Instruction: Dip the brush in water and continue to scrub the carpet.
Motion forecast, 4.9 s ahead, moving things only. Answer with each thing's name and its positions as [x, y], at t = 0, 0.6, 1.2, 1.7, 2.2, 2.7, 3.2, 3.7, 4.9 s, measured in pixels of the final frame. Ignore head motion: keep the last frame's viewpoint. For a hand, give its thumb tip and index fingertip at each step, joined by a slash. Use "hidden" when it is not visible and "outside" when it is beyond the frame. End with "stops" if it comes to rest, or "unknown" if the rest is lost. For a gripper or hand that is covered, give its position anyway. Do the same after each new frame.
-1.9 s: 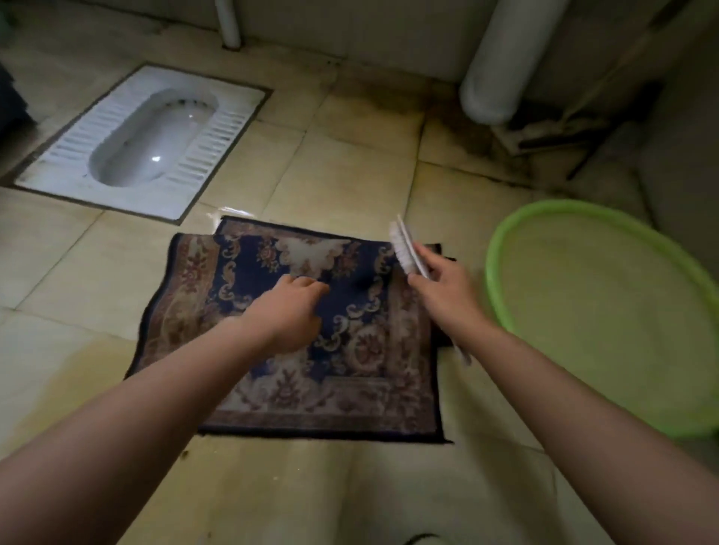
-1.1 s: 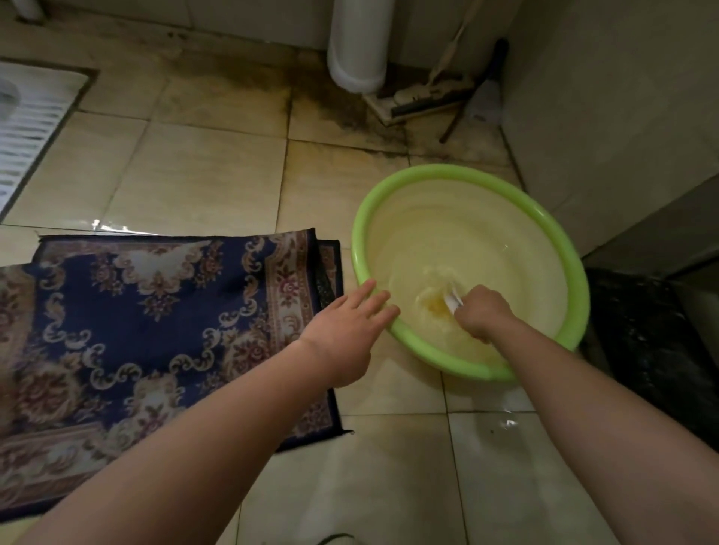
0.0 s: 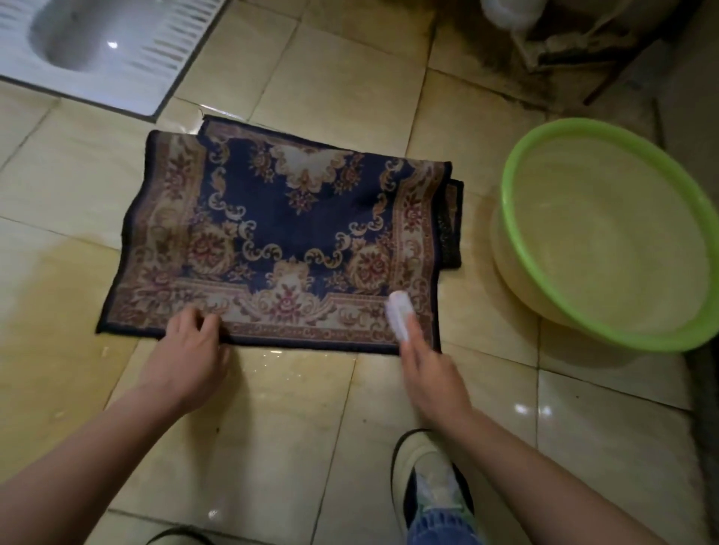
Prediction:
white scrub brush: [404, 326] [410, 302] [298, 339] [269, 326] [289, 278] [219, 302] [138, 343] [144, 298] [342, 308]
left hand: [230, 343]/[215, 325] [192, 342]/[179, 330] [184, 339]/[177, 314] [174, 345]/[180, 311] [142, 349]/[120, 314] [123, 336]/[111, 310] [100, 350]/[111, 316] [86, 358]/[70, 300] [211, 345]/[200, 304]
right hand: [405, 339]/[409, 303] [407, 309]/[420, 280] [297, 363]/[303, 321] [278, 333]/[278, 301] [286, 292]/[296, 260] [223, 313]/[228, 277] [150, 352]/[143, 331] [152, 299]/[145, 278] [344, 324]/[350, 287]

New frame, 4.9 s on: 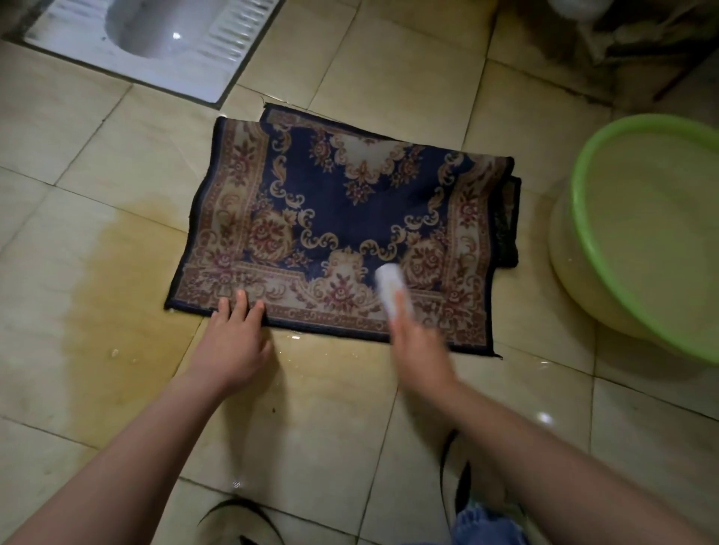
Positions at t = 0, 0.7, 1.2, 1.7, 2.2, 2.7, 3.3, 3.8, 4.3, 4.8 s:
white scrub brush: [397, 301] [380, 314] [419, 315] [479, 297] [461, 328] [406, 342] [435, 297] [405, 285] [305, 334] [276, 318]
left hand: [270, 329]/[259, 288] [273, 330]/[259, 289] [275, 332]/[261, 291] [277, 335]/[261, 290] [281, 337]/[262, 290] [278, 337]/[261, 290] [276, 341]/[261, 290] [272, 328]/[262, 289] [258, 315]/[261, 292] [196, 312]/[185, 315]
right hand: [399, 316]/[406, 280] [387, 330]/[383, 290] [427, 335]/[427, 296] [477, 314]/[489, 281] [460, 352]/[470, 311] [403, 367]/[407, 325] [435, 309]/[444, 276] [403, 300]/[412, 268] [308, 353]/[305, 316] [285, 329]/[278, 298]

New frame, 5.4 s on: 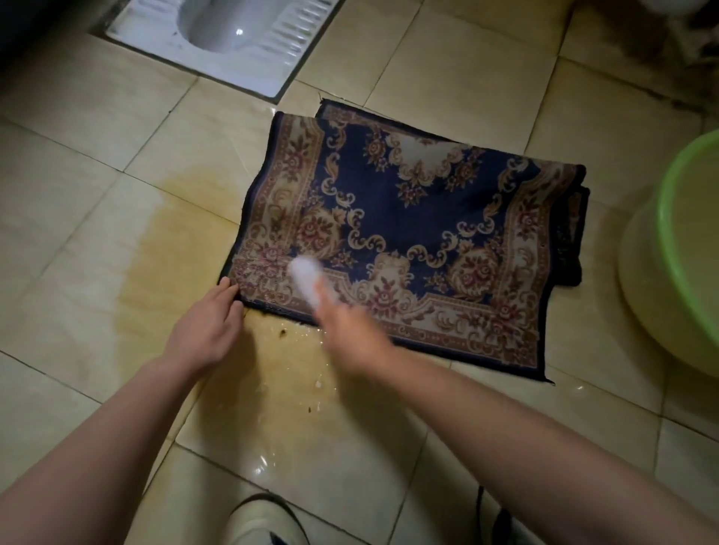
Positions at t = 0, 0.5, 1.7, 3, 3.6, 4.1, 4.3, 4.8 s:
white scrub brush: [317, 292] [464, 315] [440, 354] [444, 356] [486, 322] [372, 327] [429, 287] [368, 298]
left hand: [239, 300]/[235, 281] [302, 313]/[298, 274] [327, 329]/[335, 293] [320, 324]/[335, 295] [318, 323]/[334, 294] [249, 309]/[226, 284] [247, 312]/[227, 286] [247, 306]/[229, 280]
right hand: [324, 308]/[318, 269] [470, 330]/[469, 296] [450, 358]/[444, 335] [455, 363]/[455, 335] [481, 330]/[482, 311] [372, 337]/[371, 314] [434, 290]/[436, 266] [367, 307]/[367, 284]

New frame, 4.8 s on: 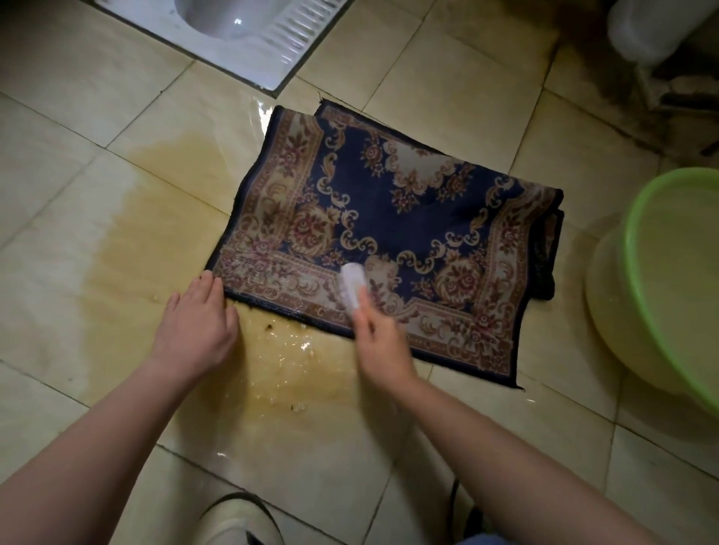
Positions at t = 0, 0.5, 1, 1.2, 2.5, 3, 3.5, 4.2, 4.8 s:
white scrub brush: [358, 299] [279, 325] [271, 307] [303, 294] [367, 321] [395, 270] [462, 317] [396, 345] [391, 288]
left hand: [234, 300]/[216, 271] [221, 300]/[216, 270] [211, 305]/[216, 264] [212, 306]/[218, 265] [227, 301]/[216, 267] [226, 301]/[217, 267] [227, 301]/[214, 272] [230, 301]/[216, 281] [226, 306]/[216, 267]
right hand: [357, 308]/[357, 285] [284, 333]/[280, 307] [280, 306]/[273, 284] [309, 297]/[307, 273] [381, 324]/[378, 300] [393, 275]/[397, 253] [470, 319]/[470, 297] [397, 353]/[401, 325] [397, 288]/[398, 266]

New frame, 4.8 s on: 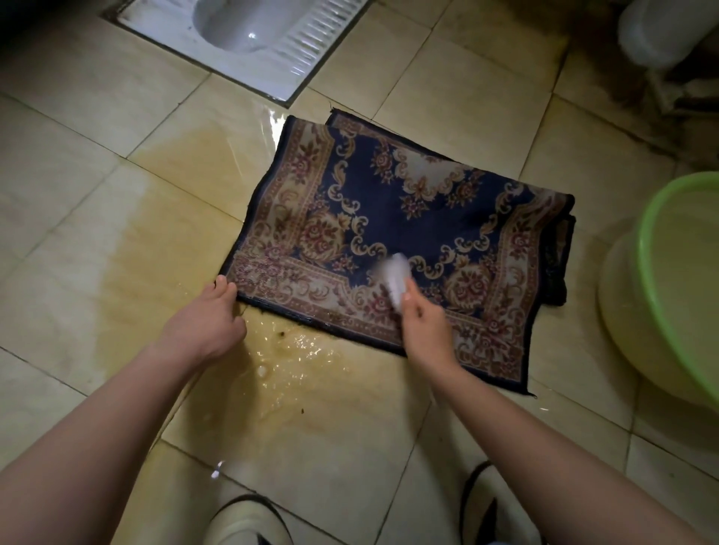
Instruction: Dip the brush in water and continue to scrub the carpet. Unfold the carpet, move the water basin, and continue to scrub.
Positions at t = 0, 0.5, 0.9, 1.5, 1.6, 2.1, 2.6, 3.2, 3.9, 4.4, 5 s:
blue floral carpet: [402, 249] [402, 249] [402, 249] [402, 249] [402, 249] [402, 249] [407, 248] [418, 195] [490, 89] [494, 60] [420, 338]
white scrub brush: [401, 292] [317, 303] [261, 316] [287, 301] [267, 336] [439, 330] [436, 335] [474, 227] [667, 82] outside outside
left hand: [238, 309]/[229, 271] [229, 313]/[231, 268] [210, 311]/[218, 272] [202, 306]/[205, 253] [204, 303]/[202, 252] [292, 335]/[302, 309] [302, 350]/[315, 319] [340, 238]/[345, 240] [418, 59]/[423, 87] [445, 55]/[425, 91] outside
right hand: [407, 293]/[408, 270] [317, 311]/[315, 288] [265, 317]/[257, 299] [293, 303]/[285, 284] [271, 331]/[258, 316] [429, 365]/[443, 344] [446, 356]/[451, 350] [482, 261]/[514, 242] [685, 110]/[711, 110] outside outside

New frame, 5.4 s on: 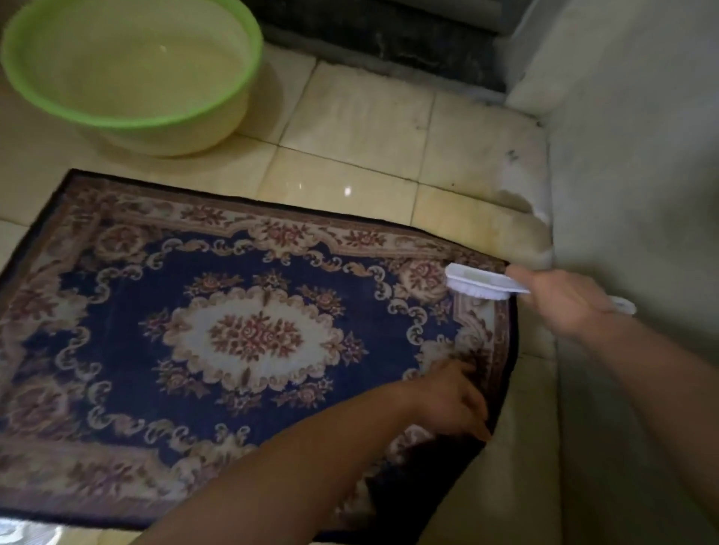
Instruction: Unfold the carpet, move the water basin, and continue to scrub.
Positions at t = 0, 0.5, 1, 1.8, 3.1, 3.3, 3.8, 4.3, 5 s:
white scrub brush: [506, 287] [453, 316] [252, 244] [118, 121] outside outside outside outside outside
green plastic basin: [133, 58] [133, 58] [133, 58] [125, 68] outside outside outside outside outside
left hand: [494, 425]/[489, 415] [405, 425]/[396, 419] [147, 224]/[142, 235] [51, 103]/[70, 116] outside outside outside outside outside
right hand: [519, 292]/[510, 281] [457, 333]/[456, 346] [261, 263]/[258, 278] [89, 98]/[122, 113] outside outside outside outside outside

